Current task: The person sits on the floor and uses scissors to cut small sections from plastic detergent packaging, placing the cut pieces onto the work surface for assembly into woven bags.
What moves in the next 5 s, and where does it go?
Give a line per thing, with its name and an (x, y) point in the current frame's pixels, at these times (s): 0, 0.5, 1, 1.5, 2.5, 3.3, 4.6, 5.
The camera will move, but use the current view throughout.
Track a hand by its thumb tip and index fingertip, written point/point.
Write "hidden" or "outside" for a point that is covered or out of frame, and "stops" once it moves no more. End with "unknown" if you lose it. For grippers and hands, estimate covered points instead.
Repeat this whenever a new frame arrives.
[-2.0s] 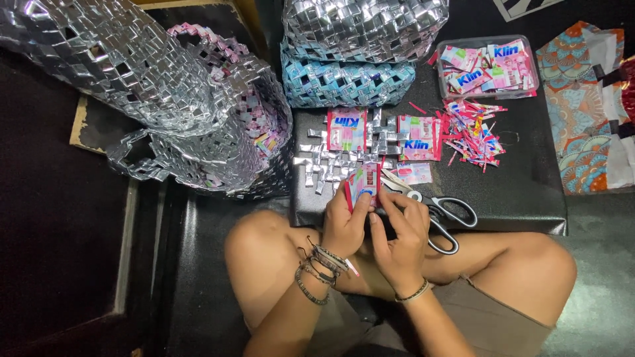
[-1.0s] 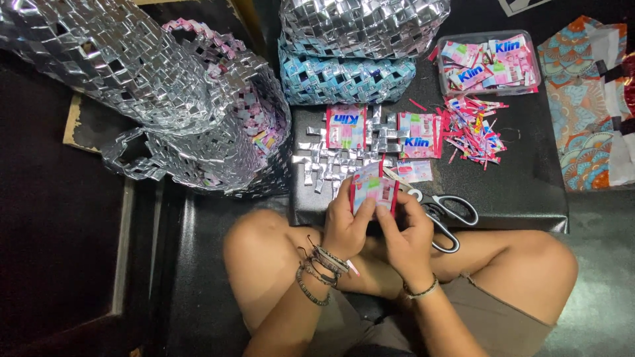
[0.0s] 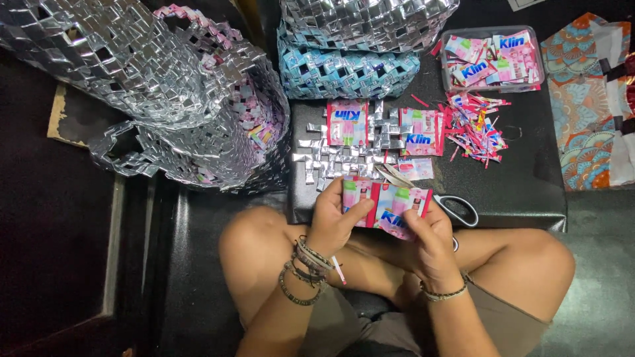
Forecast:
black and white scissors: (437, 200) (437, 200) (437, 200) (437, 200) (423, 201) (418, 248) (395, 234) (397, 232)
pink Klin detergent sachet: (359, 201) (364, 215) (363, 217) (375, 211) (350, 185) (341, 184) (346, 186) (346, 186)
pink Klin detergent sachet: (405, 210) (405, 218) (406, 222) (423, 220) hidden (368, 170) (374, 173) (373, 173)
left hand: (374, 205)/(367, 185) (373, 212)/(369, 210) (376, 209)/(371, 215) (357, 196)/(351, 199) (346, 193)/(351, 173) (336, 189)/(342, 170) (343, 192)/(349, 178) (346, 192)/(353, 178)
right hand: (409, 212)/(402, 200) (387, 221)/(394, 209) (391, 217)/(398, 218) (423, 211)/(427, 210) (434, 225)/(448, 200) (422, 287)/(421, 246) (398, 269)/(398, 232) (399, 266)/(399, 232)

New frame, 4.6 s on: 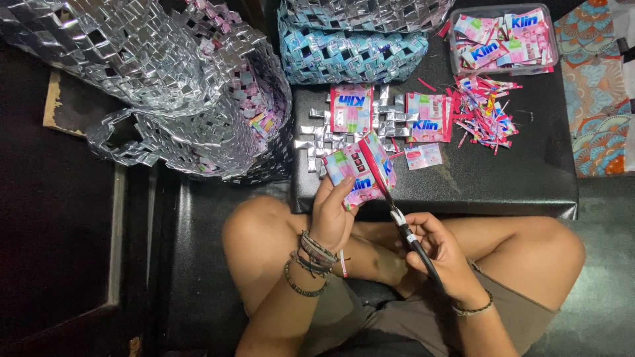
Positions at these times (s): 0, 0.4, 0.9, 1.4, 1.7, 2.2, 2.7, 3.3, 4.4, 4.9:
black and white scissors: (402, 224) (403, 222) (404, 222) (407, 224) (410, 226) (446, 193) (435, 187) (426, 179) stops
pink Klin detergent sachet: (350, 175) (351, 175) (355, 177) (350, 180) (356, 183) (348, 174) (354, 174) (361, 181) (371, 192) (370, 190)
pink Klin detergent sachet: (380, 162) (379, 161) (380, 162) (380, 163) (382, 169) (379, 167) (376, 164) (385, 178) (396, 185) (396, 179)
left hand: (348, 181)/(354, 167) (350, 181)/(358, 167) (362, 188)/(359, 167) (368, 191)/(372, 178) (372, 193)/(376, 182) (365, 185)/(369, 181) (381, 187)/(378, 193) (383, 197)/(380, 193) (398, 219)/(393, 208) (390, 216)/(386, 204)
right hand: (404, 259)/(404, 222) (405, 257)/(404, 222) (404, 256)/(407, 221) (409, 259)/(411, 222) (423, 262)/(412, 228) (450, 224)/(469, 196) (438, 216)/(449, 189) (394, 209)/(411, 193) (407, 206)/(404, 205) (405, 204)/(408, 206)

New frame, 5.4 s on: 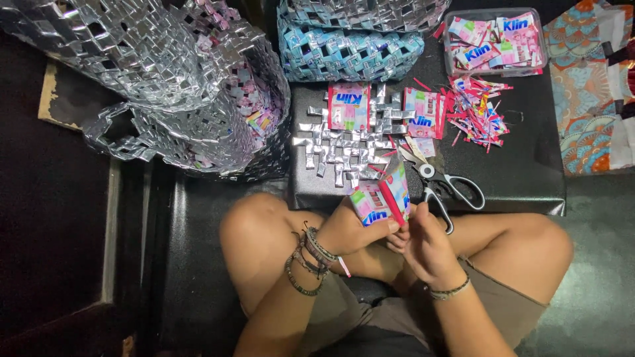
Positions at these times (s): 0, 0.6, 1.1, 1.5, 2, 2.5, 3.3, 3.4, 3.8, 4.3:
pink Klin detergent sachet: (371, 202) (377, 200) (379, 209) (368, 192) (348, 179) (345, 166) (387, 190) (384, 197) (368, 180) (358, 175)
pink Klin detergent sachet: (398, 191) (416, 192) (439, 207) (472, 194) (402, 163) (388, 159) (393, 158) stops
left hand: (395, 231)/(398, 213) (396, 227)/(391, 228) (377, 212)/(369, 221) (368, 202)/(369, 201) (373, 193)/(360, 208) (368, 182)/(355, 193) (384, 192)/(376, 195) (385, 201)/(378, 204) (373, 184)/(369, 191) (363, 177)/(361, 183)
right hand: (424, 198)/(404, 225) (409, 208)/(407, 232) (416, 210)/(422, 234) (468, 218)/(470, 252) (410, 170)/(413, 203) (429, 174)/(377, 181) (424, 182)/(421, 185) (418, 182)/(417, 182) (444, 197)/(452, 184) (438, 215)/(451, 183)

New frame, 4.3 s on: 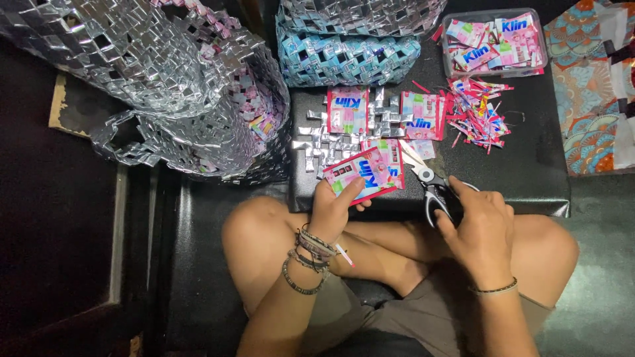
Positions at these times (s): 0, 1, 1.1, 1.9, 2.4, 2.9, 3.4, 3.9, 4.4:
black and white scissors: (431, 182) (422, 220) (420, 217) (419, 215) (418, 213) (417, 213) (416, 211) stops
left hand: (363, 179)/(361, 185) (357, 183)/(361, 182) (359, 183)/(363, 186) (365, 180)/(363, 193) (365, 179)/(364, 194) (366, 181)/(366, 194) stops
right hand: (440, 216)/(453, 184) (423, 259)/(418, 224) (421, 256)/(417, 220) (417, 246)/(416, 216) (417, 244)/(416, 214) (414, 241)/(413, 213) (412, 239)/(412, 211) (409, 236)/(410, 209) (408, 235)/(410, 207)

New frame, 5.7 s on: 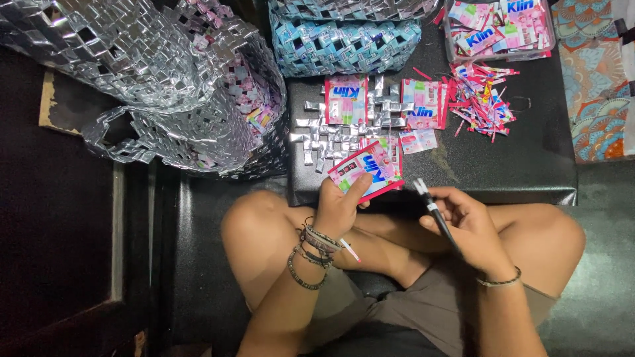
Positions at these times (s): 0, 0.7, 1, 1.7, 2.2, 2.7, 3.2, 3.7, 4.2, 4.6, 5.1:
black and white scissors: (425, 195) (447, 181) (449, 182) (453, 179) (453, 179) (448, 176) (450, 175) (420, 209) (415, 211) stops
pink Klin detergent sachet: (366, 173) (366, 178) (379, 183) (400, 194) (402, 183) (367, 175) (362, 173) stops
left hand: (371, 175)/(368, 192) (361, 189)/(365, 179) (367, 190)/(371, 174) (382, 187)/(377, 189) (383, 190)/(382, 174) (355, 173)/(356, 174) (351, 171)/(353, 164) (347, 171)/(348, 167) (347, 173)/(349, 170) (349, 170)/(352, 178) (349, 169)/(351, 179)
right hand: (419, 223)/(423, 194) (458, 209)/(464, 184) (452, 205)/(461, 184) (417, 202)/(418, 199) (423, 188)/(424, 185) (461, 208)/(467, 177) (458, 210)/(471, 176) (422, 246)/(420, 206) (417, 247)/(415, 210) (416, 241)/(416, 206) (414, 240)/(415, 205)

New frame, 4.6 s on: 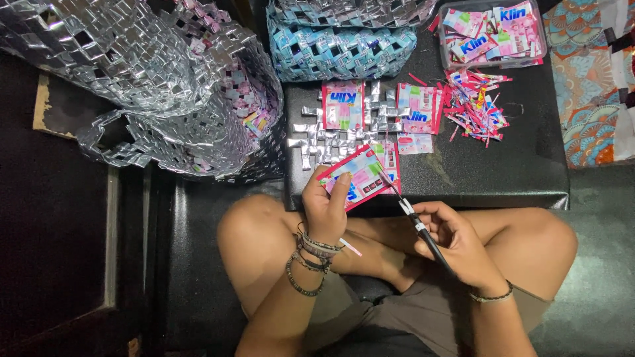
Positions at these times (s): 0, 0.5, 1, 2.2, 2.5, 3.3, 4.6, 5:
pink Klin detergent sachet: (354, 178) (354, 178) (354, 178) (359, 178) (364, 181) (366, 188) (370, 192) (371, 192)
left hand: (346, 175)/(349, 183) (346, 174)/(348, 184) (345, 174)/(347, 182) (350, 174)/(351, 184) (357, 177)/(358, 187) (363, 178)/(361, 185) (367, 179)/(365, 191) (368, 179)/(365, 191)

